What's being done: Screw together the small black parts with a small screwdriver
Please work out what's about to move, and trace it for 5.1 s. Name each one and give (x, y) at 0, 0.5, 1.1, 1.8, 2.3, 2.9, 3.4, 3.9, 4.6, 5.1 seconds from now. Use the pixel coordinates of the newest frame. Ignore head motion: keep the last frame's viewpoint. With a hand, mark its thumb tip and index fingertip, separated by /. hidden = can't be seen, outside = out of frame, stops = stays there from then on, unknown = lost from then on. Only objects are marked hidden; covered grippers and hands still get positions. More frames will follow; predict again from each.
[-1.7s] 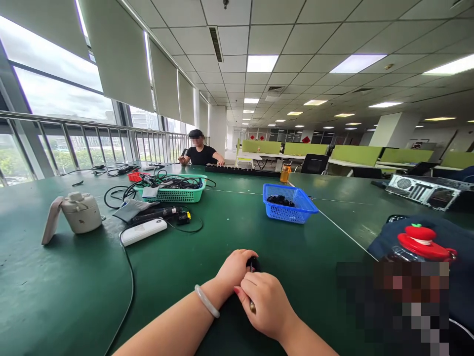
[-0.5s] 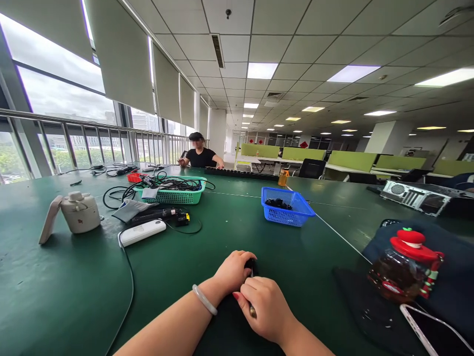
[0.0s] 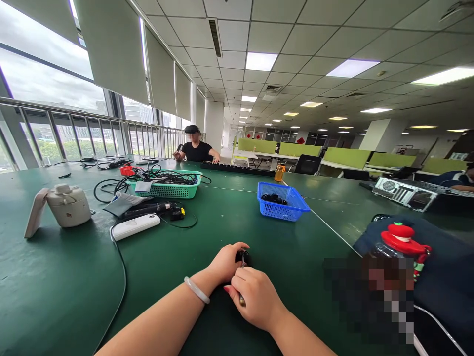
small clear-handled screwdriver: (242, 287) (244, 283) (246, 282) (242, 282) (240, 285) (248, 276) (269, 256) (251, 277) (245, 277) (274, 256)
right hand: (231, 282)/(238, 297) (232, 280)/(238, 295) (236, 276)/(241, 293) (235, 280)/(240, 289) (232, 284)/(235, 292) (238, 270)/(243, 282) (270, 242)/(264, 261) (241, 267)/(245, 285) (232, 273)/(240, 290) (282, 240)/(277, 259)

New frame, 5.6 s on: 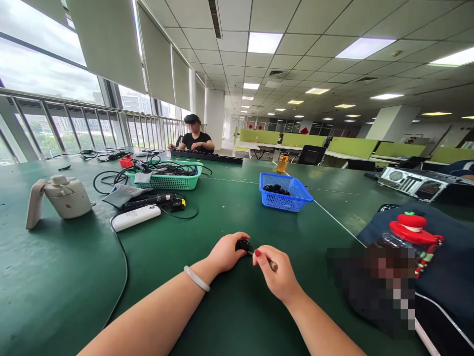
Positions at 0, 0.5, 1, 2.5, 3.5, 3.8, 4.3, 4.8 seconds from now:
small clear-handled screwdriver: (264, 259) (266, 254) (265, 258) (248, 271) (264, 242) (264, 243) (255, 257) (239, 269)
right hand: (258, 249)/(257, 267) (266, 242)/(263, 257) (261, 248)/(261, 263) (239, 265)/(239, 277) (266, 236)/(261, 239) (265, 240)/(261, 242) (253, 258)/(245, 258) (240, 272)/(228, 279)

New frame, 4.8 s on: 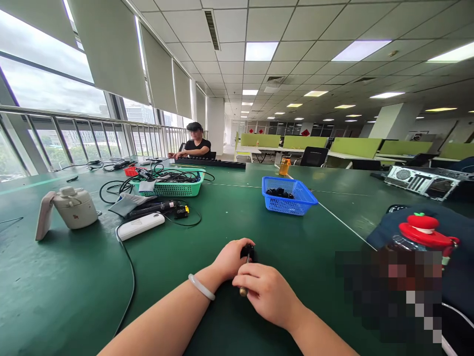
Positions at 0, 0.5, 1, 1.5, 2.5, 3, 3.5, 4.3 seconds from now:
small clear-handled screwdriver: (245, 279) (273, 247) (270, 254) (284, 243) (271, 250) (264, 250) (277, 246) (276, 247)
left hand: (247, 260)/(254, 247) (249, 262)/(255, 247) (250, 261)/(255, 241) (249, 262)/(255, 235) (252, 267)/(259, 253) stops
right hand: (246, 282)/(234, 289) (277, 242)/(275, 246) (265, 254)/(262, 257) (288, 235)/(289, 239) (270, 248)/(265, 236) (263, 249)/(260, 243) (286, 242)/(281, 231) (279, 245)/(277, 235)

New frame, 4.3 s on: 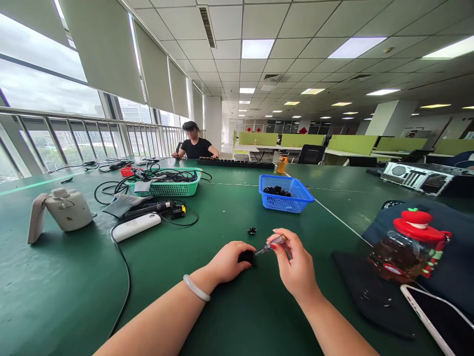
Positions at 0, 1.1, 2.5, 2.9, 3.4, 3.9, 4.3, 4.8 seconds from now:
small clear-handled screwdriver: (271, 244) (281, 235) (287, 239) (295, 246) (290, 247) (286, 252) stops
black plastic housing: (247, 258) (248, 258) (256, 260) (250, 260) (164, 232) (162, 233) (159, 234) (155, 235)
small black plastic insert: (252, 231) (252, 231) (265, 259) hidden hidden hidden hidden hidden
left hand: (250, 266)/(258, 252) (240, 243)/(243, 227) (264, 268)/(264, 245) (257, 264)/(255, 259) (167, 232)/(173, 222) (167, 232)/(167, 227) (165, 224)/(165, 216) (145, 222)/(151, 216)
right hand: (274, 242)/(272, 232) (283, 235)/(281, 233) (297, 230)/(293, 228) (310, 234)/(307, 232) (305, 231)/(302, 231) (299, 231)/(297, 232) (295, 232)/(293, 234) (293, 231)/(292, 233)

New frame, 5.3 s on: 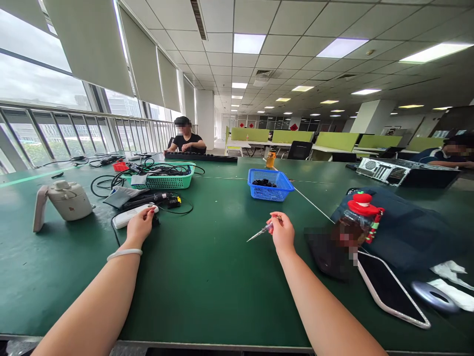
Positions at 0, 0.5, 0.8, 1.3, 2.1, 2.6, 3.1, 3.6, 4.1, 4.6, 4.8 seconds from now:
left hand: (152, 211)/(153, 209) (149, 212)/(151, 206) (147, 214)/(155, 210) (150, 218)/(158, 215) (151, 215)/(159, 213) (152, 217)/(158, 213) (143, 229)/(144, 218) (151, 217)/(153, 204) (160, 218)/(158, 208) (160, 221)/(158, 208) (165, 221)/(157, 209)

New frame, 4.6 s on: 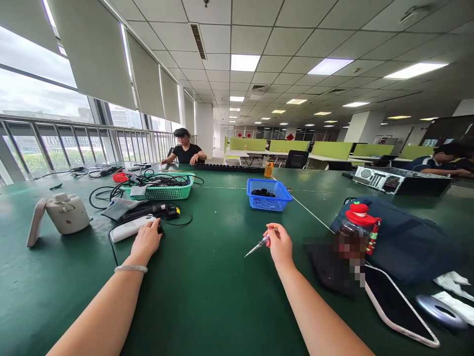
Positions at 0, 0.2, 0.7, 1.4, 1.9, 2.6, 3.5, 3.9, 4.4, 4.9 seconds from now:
left hand: (160, 232)/(158, 218) (164, 232)/(157, 220) (167, 230)/(155, 222) (165, 226)/(154, 221) stops

